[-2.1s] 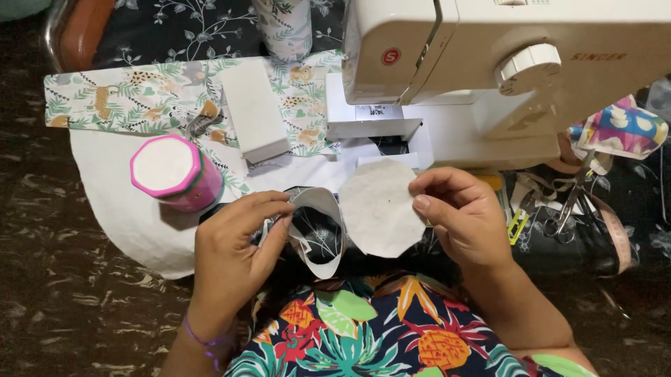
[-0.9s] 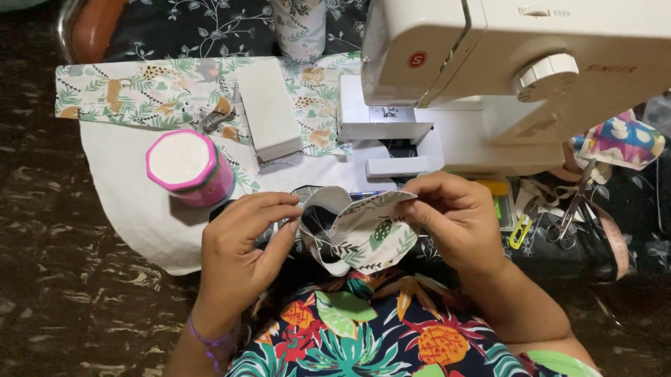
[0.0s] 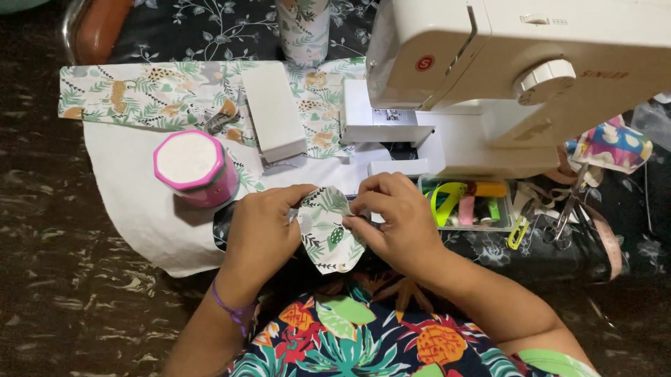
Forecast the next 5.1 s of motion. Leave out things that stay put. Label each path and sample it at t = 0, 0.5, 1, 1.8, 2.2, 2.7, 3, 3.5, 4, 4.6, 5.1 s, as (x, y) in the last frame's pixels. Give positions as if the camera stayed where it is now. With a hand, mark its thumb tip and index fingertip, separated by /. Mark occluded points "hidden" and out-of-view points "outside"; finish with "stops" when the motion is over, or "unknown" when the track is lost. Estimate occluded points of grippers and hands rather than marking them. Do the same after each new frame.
round leaf-print fabric piece with white back: (331, 229) (400, 177) (433, 205) (380, 266) (386, 258) (388, 262) (387, 259) (383, 255) (392, 249) (383, 246) (399, 196)
leaf-print fabric tube with white reverse side: (339, 253) (335, 228) (343, 219) (348, 226) (358, 232) (372, 218) (386, 217) (380, 219) (372, 234) (372, 226) (364, 245)
left hand: (296, 212)/(320, 187) (317, 234)/(321, 217) (330, 239)/(317, 233) (300, 197)/(320, 187) (312, 204)/(331, 198) (387, 253)/(368, 217) (366, 229)/(371, 223) (359, 230)/(363, 220) (345, 226)/(359, 210) (341, 216)/(361, 222) (328, 212)/(337, 219)
right hand: (348, 214)/(355, 212) (426, 174)/(435, 166) (454, 189)/(461, 177) (409, 233)/(411, 227) (410, 222)/(405, 218) (395, 229)/(403, 221) (396, 230)/(407, 217) (397, 227)/(398, 219) (425, 223)/(410, 225) (416, 223)/(390, 229) (446, 214)/(435, 199)

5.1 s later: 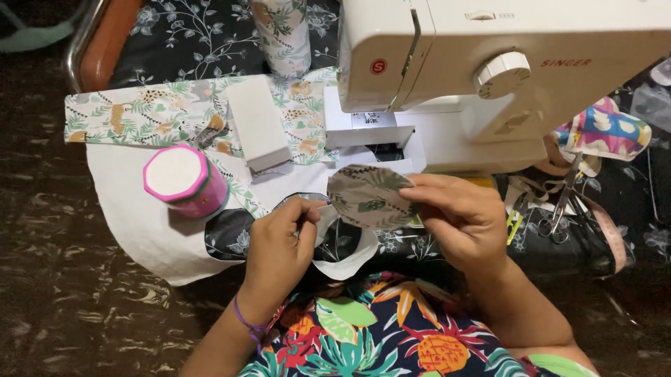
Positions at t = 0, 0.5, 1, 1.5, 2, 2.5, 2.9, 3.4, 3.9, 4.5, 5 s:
round leaf-print fabric piece with white back: (373, 197) (386, 197) (361, 212) (339, 219) (334, 226) (330, 227) (331, 211) (332, 227) (324, 230) (327, 231) (334, 247)
leaf-print fabric tube with white reverse side: (342, 246) (335, 240) (336, 241) (329, 260) (329, 255) (328, 249) (327, 245) hidden hidden hidden (330, 212)
left hand: (308, 216)/(316, 222) (315, 218)/(324, 217) (323, 225)/(331, 214) (312, 213)/(307, 228) (312, 218)/(302, 238) (311, 221)/(299, 229) (300, 214)/(295, 217) (294, 238)/(301, 246) (290, 238)/(307, 227) (313, 198)/(315, 193) (313, 220)/(316, 216)
right hand: (421, 213)/(408, 197) (431, 203)/(422, 182) (393, 213)/(394, 207) (362, 215)/(374, 227) (352, 219)/(370, 235) (350, 219)/(361, 206) (364, 208)/(370, 212) (377, 238)/(368, 239) (350, 241)/(342, 234) (345, 231)/(342, 233) (342, 213)/(341, 203)

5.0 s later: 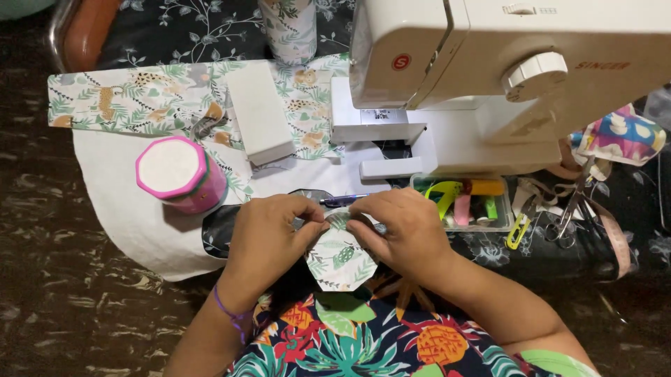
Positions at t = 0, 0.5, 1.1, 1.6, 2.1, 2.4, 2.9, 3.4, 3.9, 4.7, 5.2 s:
round leaf-print fabric piece with white back: (341, 254) (342, 260) (343, 263) (353, 255) (363, 255) (363, 257) (359, 259) (358, 264) (371, 266) (345, 209) (345, 209)
leaf-print fabric tube with white reverse side: (338, 217) (337, 220) (339, 222) (353, 216) (358, 217) (361, 220) (360, 222) (344, 243) (345, 255) (324, 261) (349, 251)
left hand: (319, 224)/(322, 220) (322, 230)/(325, 226) (328, 227)/(333, 219) (334, 220)/(335, 219) (344, 231)/(342, 232) (346, 231)/(341, 232) (342, 226)/(340, 223) (333, 234)/(331, 221) (329, 241)/(330, 226) (297, 227)/(303, 223) (302, 215)/(297, 196)
right hand: (350, 219)/(350, 208) (349, 225)/(345, 216) (345, 228)/(344, 221) (363, 231)/(373, 225) (374, 230)/(379, 215) (379, 230)/(374, 219) (397, 248)/(378, 245) (393, 252)/(389, 253) (393, 247)/(389, 247) (387, 253)/(373, 228) (370, 240)/(372, 240)

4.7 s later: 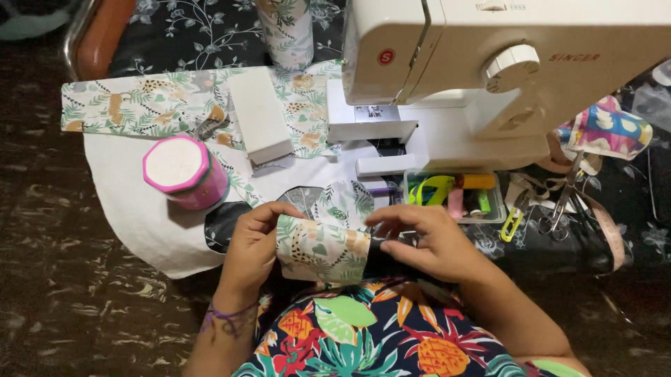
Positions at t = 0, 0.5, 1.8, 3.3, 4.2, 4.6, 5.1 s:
leaf-print fabric tube with white reverse side: (322, 251) (346, 242) (367, 229) (364, 274) (382, 252) (382, 254) (380, 292)
left hand: (296, 220)/(302, 216) (300, 208)/(295, 191) (339, 241)/(356, 226) (348, 252)/(346, 274) (333, 255)/(349, 229) (344, 249)/(354, 239) (348, 301)/(348, 311)
right hand: (382, 242)/(368, 218) (366, 231)/(368, 232) (415, 250)/(397, 207) (385, 283)/(388, 253) (422, 245)/(414, 239) (421, 232)/(416, 230) (408, 258)/(406, 255)

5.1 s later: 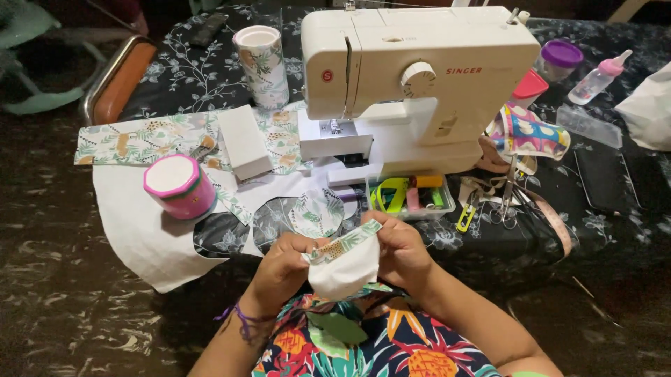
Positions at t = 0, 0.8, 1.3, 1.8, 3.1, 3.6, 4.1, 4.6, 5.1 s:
leaf-print fabric tube with white reverse side: (344, 263) (328, 249) (353, 235) (357, 219) (337, 218) (330, 231) (323, 223) (341, 234) (338, 240)
left hand: (313, 263)/(314, 275) (307, 213)/(305, 230) (335, 218)/(343, 213) (341, 236)/(331, 225) (319, 258)/(322, 253) (310, 226)/(322, 218) (308, 232)/(318, 218) (331, 269)/(337, 253) (334, 274)/(335, 256)
right hand: (369, 238)/(367, 235) (365, 242)/(351, 251) (396, 214)/(355, 227) (378, 237)/(368, 250) (377, 214)/(367, 207) (366, 230)/(360, 220) (368, 223)/(362, 207) (377, 213)/(364, 224) (361, 222)/(358, 221)

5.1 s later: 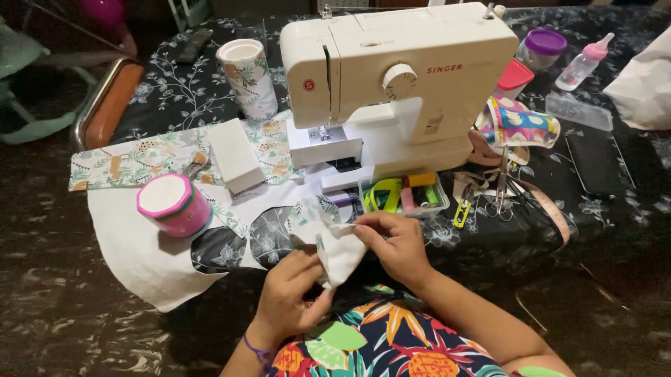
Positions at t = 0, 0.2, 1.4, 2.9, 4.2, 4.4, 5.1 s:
leaf-print fabric tube with white reverse side: (335, 248) (332, 235) (319, 224) (326, 239) (328, 238) (305, 214) (330, 187)
left hand: (333, 283)/(333, 264) (337, 267)/(315, 257) (306, 261)/(306, 275) (300, 255)/(279, 265) (300, 231)/(300, 206) (309, 183)/(316, 165) (324, 156)/(325, 158)
right hand: (357, 228)/(354, 226) (363, 236)/(360, 230) (364, 219)/(364, 221) (361, 243)/(382, 234) (330, 206)/(340, 201) (314, 183)/(318, 182) (337, 159)/(339, 150)

